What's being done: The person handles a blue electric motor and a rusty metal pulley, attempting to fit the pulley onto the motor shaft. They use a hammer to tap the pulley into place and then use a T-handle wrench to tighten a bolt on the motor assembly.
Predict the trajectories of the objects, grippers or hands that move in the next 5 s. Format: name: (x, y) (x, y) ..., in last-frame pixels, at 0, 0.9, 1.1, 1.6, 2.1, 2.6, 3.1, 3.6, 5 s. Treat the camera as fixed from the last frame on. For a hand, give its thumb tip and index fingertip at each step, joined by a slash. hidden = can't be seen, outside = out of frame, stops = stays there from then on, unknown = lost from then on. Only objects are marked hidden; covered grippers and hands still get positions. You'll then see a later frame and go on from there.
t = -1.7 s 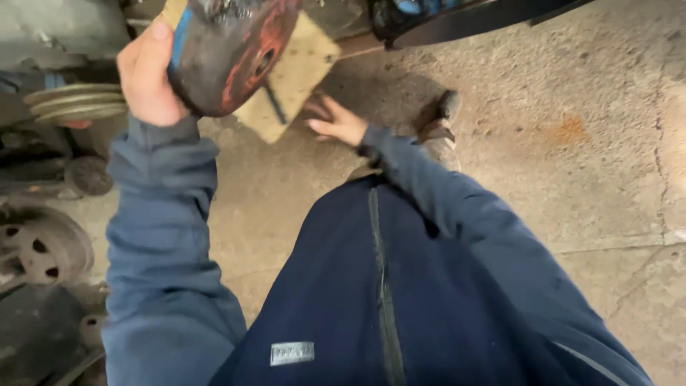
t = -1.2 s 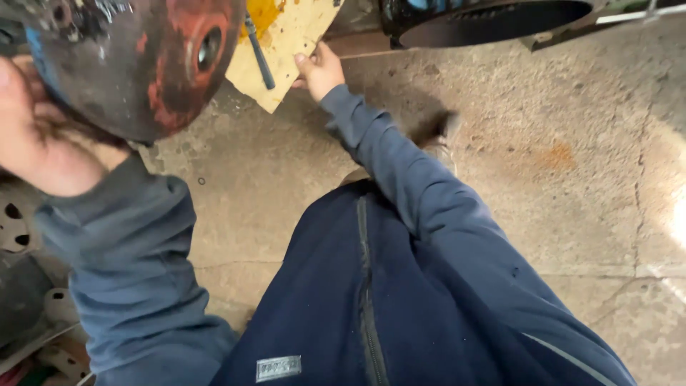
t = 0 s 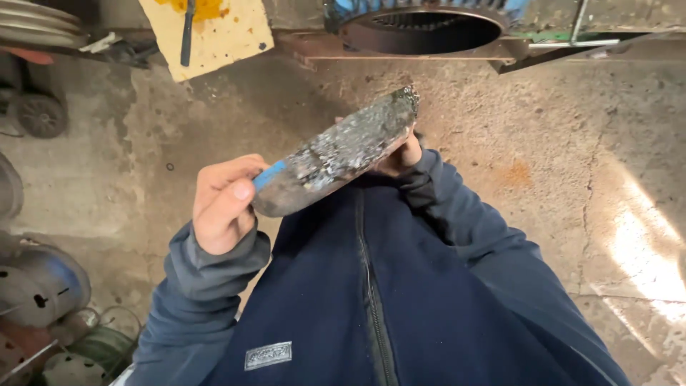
rusty round metal motor end cover (pulley): (337, 153) (388, 164) (393, 196) (379, 211) (380, 168) (375, 155) (377, 164) (380, 167) (370, 158)
left hand: (237, 186)/(273, 180) (361, 179)/(360, 180) (396, 238)/(399, 194) (298, 200)/(316, 176) (305, 156)/(331, 146) (300, 130)/(334, 126) (300, 131)/(328, 122) (302, 130)/(328, 120) (293, 119)/(316, 108)
right hand: (407, 118)/(354, 118) (459, 139)/(395, 118) (418, 165)/(385, 161) (466, 194)/(424, 165) (464, 161)/(419, 139) (467, 156)/(439, 139) (472, 161)/(449, 138) (473, 158)/(449, 136) (457, 152)/(432, 127)

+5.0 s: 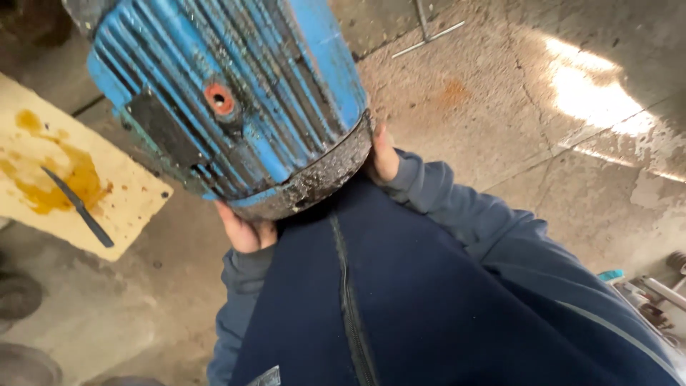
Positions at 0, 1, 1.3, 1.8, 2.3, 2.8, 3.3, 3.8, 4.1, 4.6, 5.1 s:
rusty round metal motor end cover (pulley): (309, 182) (257, 204) (287, 182) (326, 160) (311, 167) (271, 236) (298, 150) (324, 55) (317, 59) (336, 62) (338, 65)
yellow-handled ball-peen hammer: hidden hidden hidden hidden hidden hidden (618, 2) (422, 156) (422, 139) (441, 157) (407, 80)
left hand: (216, 199)/(230, 170) (219, 200)/(239, 170) (219, 191)/(238, 161) (270, 203)/(279, 176) (286, 202)/(296, 182) (286, 203)/(299, 178) (265, 204)/(277, 158) (244, 144)/(272, 97) (238, 143)/(277, 95) (243, 145)/(285, 95) (245, 138)/(283, 92)
right hand: (382, 128)/(346, 113) (388, 128)/(349, 116) (391, 118)/(350, 110) (385, 116)/(346, 106) (370, 136)/(337, 115) (509, 21)/(511, 7) (600, 28)/(610, 6) (429, 128)/(431, 106) (424, 119)/(429, 95) (425, 118)/(432, 95) (418, 87)/(432, 60)

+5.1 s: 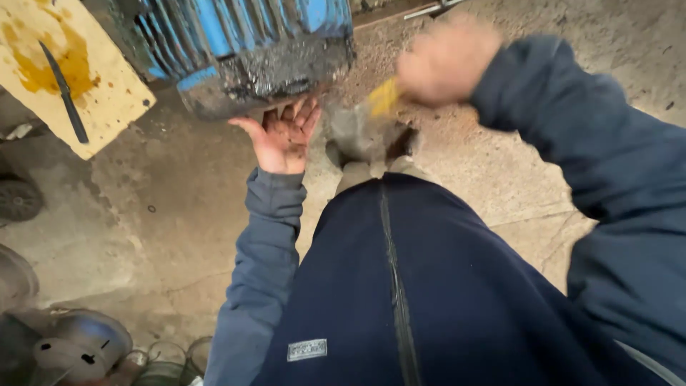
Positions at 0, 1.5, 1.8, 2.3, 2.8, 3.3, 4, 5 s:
rusty round metal motor end cover (pulley): (268, 79) outside stops
yellow-handled ball-peen hammer: (381, 104) (383, 106) (357, 107) (408, 149) (414, 156) (410, 146) (421, 149) (435, 74)
left hand: (234, 123)/(283, 88) (299, 161)/(307, 150) (299, 158)/(305, 149) (390, 200)/(372, 188) (389, 200)/(385, 193) (361, 179)/(362, 174) (370, 177)/(367, 178) (305, 95)/(312, 85)
right hand: (402, 113)/(419, 91) (400, 116)/(429, 94) (376, 137)/(399, 119) (414, 160)/(428, 151) (421, 165)/(429, 155) (416, 153)/(418, 141) (425, 157)/(428, 141) (442, 96)/(417, 108)

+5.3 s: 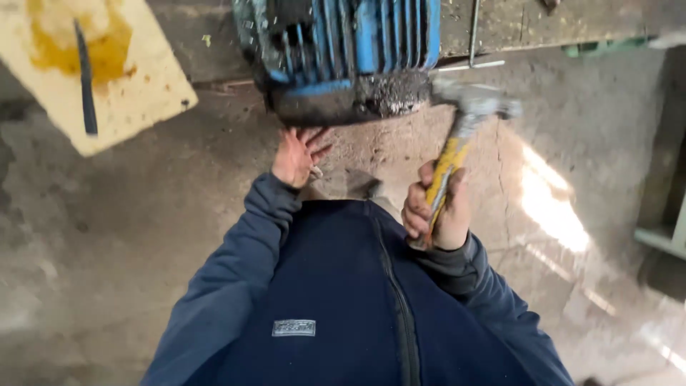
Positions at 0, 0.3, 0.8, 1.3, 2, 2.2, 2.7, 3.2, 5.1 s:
rusty round metal motor end cover (pulley): (348, 100) (334, 113) (335, 117) (329, 116) (326, 112) (329, 117) (317, 113) (307, 124) hidden
yellow-handled ball-peen hammer: (450, 159) (424, 161) (463, 164) (496, 178) (445, 166) (476, 186) (377, 153) (460, 153) outside
left hand: (280, 129)/(304, 110) (261, 119)/(300, 106) (260, 121)/(297, 110) (256, 126)/(288, 112) (255, 124)/(288, 114) (257, 123)/(290, 113) (251, 117)/(290, 106) (279, 145)/(284, 140) outside
right hand: (467, 168)/(427, 177) (442, 169)/(405, 186) (465, 176)/(421, 191) (484, 189)/(433, 196) (453, 183)/(406, 199) (463, 202)/(418, 206) (407, 176)/(370, 186) (455, 166)/(441, 172) unknown

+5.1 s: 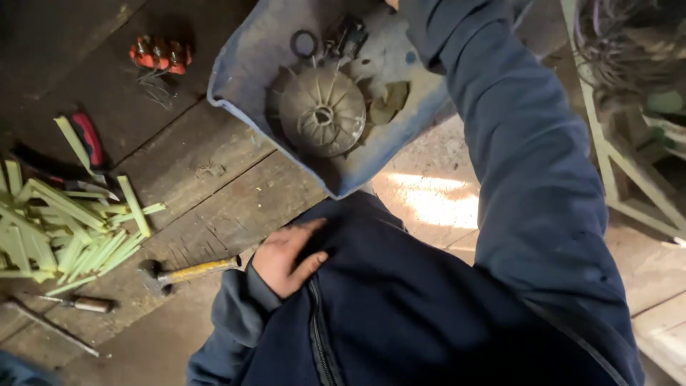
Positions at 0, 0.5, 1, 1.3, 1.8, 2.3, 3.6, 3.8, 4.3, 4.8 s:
metal bolt: hidden hidden hidden hidden hidden (425, 56) (308, 328) (254, 363) (224, 372) (249, 304)
small bunch of metal bolts: hidden hidden hidden hidden hidden (334, 6) (392, 295) (368, 316) (298, 353) (258, 354)
left hand: (323, 258)/(320, 220) (354, 67)/(338, 50) (335, 7)/outside (342, 13)/outside (362, 58)/(356, 36) (339, 47)/(340, 26) (395, 296)/(390, 291) (371, 320)/(366, 312) (299, 358)/(296, 351) (258, 355)/(256, 349)

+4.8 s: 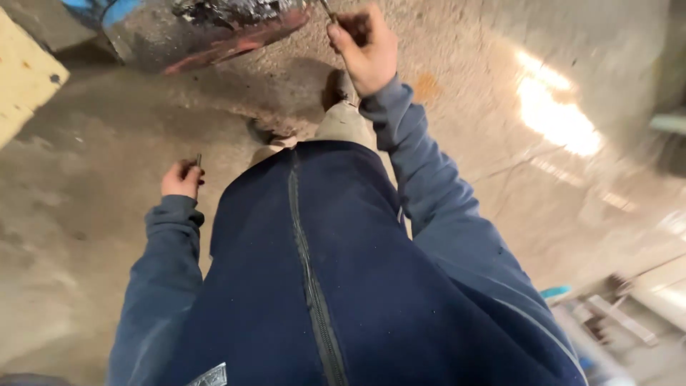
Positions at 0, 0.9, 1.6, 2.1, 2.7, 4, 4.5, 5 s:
metal bolt: (329, 13) (296, 6) (282, 101) (278, 96) (257, 102) (261, 122) (267, 127) (260, 121)
small bunch of metal bolts: (197, 164) hidden (251, 104) (249, 103) (244, 109) (249, 117) (253, 119) (250, 113)
left hand: (197, 165)/(197, 157) (226, 141)/(229, 130) (256, 105)/(268, 101) (250, 105)/(263, 93) (256, 110)/(263, 106) (261, 121)/(266, 127) stops
right hand: (335, 24)/(343, 15) (309, 19)/(314, 15) (277, 105)/(278, 99) (287, 85)/(285, 69) (260, 109)/(264, 96) (266, 117)/(265, 99) (267, 117)/(265, 108) (262, 110)/(250, 91)

